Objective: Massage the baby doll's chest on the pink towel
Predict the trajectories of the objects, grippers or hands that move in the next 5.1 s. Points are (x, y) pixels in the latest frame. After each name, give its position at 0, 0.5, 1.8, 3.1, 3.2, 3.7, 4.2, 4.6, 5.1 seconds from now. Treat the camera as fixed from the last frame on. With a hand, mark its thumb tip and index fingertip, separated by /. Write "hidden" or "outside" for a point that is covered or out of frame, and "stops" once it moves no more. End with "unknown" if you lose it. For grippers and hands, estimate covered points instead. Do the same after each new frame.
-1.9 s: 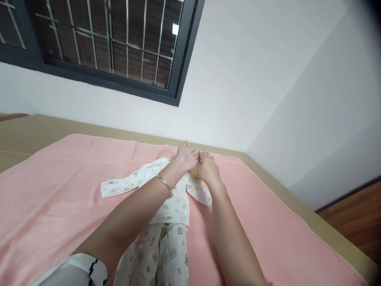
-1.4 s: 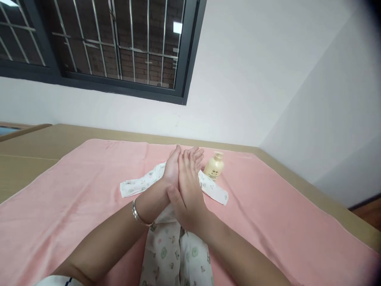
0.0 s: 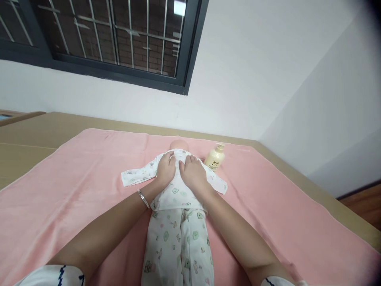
left hand: (173, 155)/(176, 152) (173, 157)/(174, 154) (177, 160)/(176, 157) (177, 159)/(176, 159) (175, 157)/(173, 159) (176, 159)/(178, 161) (178, 160)/(177, 158) (180, 164)/(182, 164) (178, 161)/(178, 156)
right hand: (181, 161)/(187, 155) (178, 164)/(186, 154) (181, 164)/(181, 158) (183, 163)/(182, 160) (181, 165)/(180, 161) (182, 166)/(179, 164) (183, 164)/(181, 164) (184, 162)/(182, 160) (184, 158)/(183, 159)

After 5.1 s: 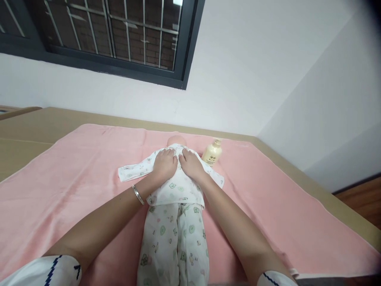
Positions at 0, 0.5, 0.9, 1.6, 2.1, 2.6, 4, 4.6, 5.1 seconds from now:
left hand: (174, 155)/(175, 151) (176, 160)/(177, 155) (176, 164)/(179, 159) (180, 160)/(180, 149) (180, 161)/(180, 152) (178, 157)/(175, 151) (174, 157)/(174, 150) (196, 134)/(206, 138) (199, 132)/(209, 135)
right hand: (181, 153)/(180, 154) (181, 155)/(181, 154) (180, 153)/(181, 155) (182, 153)/(182, 156) (184, 153)/(182, 156) (183, 152)/(181, 155) (177, 155)/(174, 149) (221, 139)/(219, 128) (215, 147)/(211, 138)

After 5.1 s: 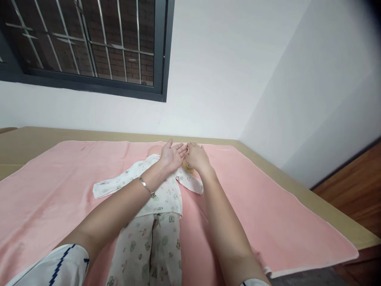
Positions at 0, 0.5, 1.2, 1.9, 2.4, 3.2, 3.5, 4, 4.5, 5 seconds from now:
baby doll in white patterned pajamas: (160, 199) (160, 199) (160, 199) (160, 199) (152, 202) (154, 201) stops
left hand: (172, 140)/(184, 143) (145, 151)/(160, 153) (147, 162)/(163, 153) (138, 147)/(148, 147) (146, 160)/(150, 156) (146, 164)/(150, 158) (151, 165)/(153, 157) (155, 172)/(157, 163) (153, 169)/(154, 162) (154, 169)/(154, 162)
right hand: (189, 153)/(186, 145) (179, 151)/(179, 144) (122, 194)/(122, 150) (135, 167)/(134, 155) (152, 167)/(157, 159) (155, 163)/(155, 159) (158, 165)/(157, 159) (161, 162)/(162, 158) (158, 164)/(156, 160) (158, 164)/(158, 168)

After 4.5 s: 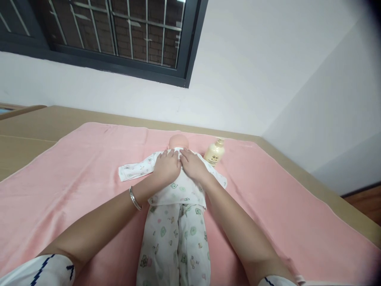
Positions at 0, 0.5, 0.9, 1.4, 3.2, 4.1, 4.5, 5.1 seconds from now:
left hand: (178, 160)/(177, 152) (178, 159)/(178, 152) (177, 153)/(180, 151) (179, 161)/(180, 160) unknown
right hand: (183, 154)/(179, 150) (184, 155)/(182, 158) (180, 159)/(179, 162) (185, 152)/(184, 147) (179, 160)/(176, 153) (179, 161)/(177, 162) (181, 158)/(177, 153) (179, 162)/(176, 156)

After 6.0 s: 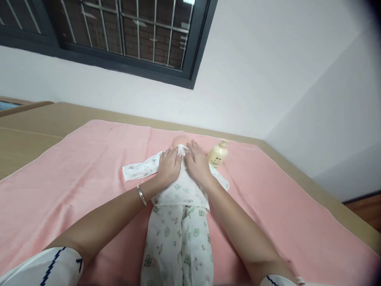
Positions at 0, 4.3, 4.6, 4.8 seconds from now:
baby doll in white patterned pajamas: (180, 191) (191, 190) stops

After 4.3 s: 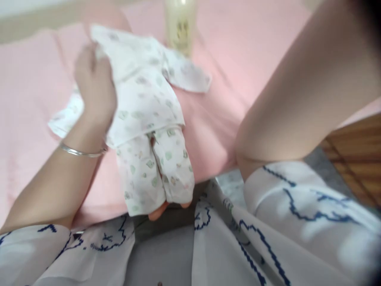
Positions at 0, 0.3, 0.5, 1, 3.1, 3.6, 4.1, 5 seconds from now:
baby doll in white patterned pajamas: (140, 107) (140, 107) (140, 107) (140, 107) (140, 107) (140, 107) (140, 107) (153, 118)
left hand: (108, 60)/(102, 49) (113, 57)/(113, 48) (114, 56)/(114, 45) outside unknown

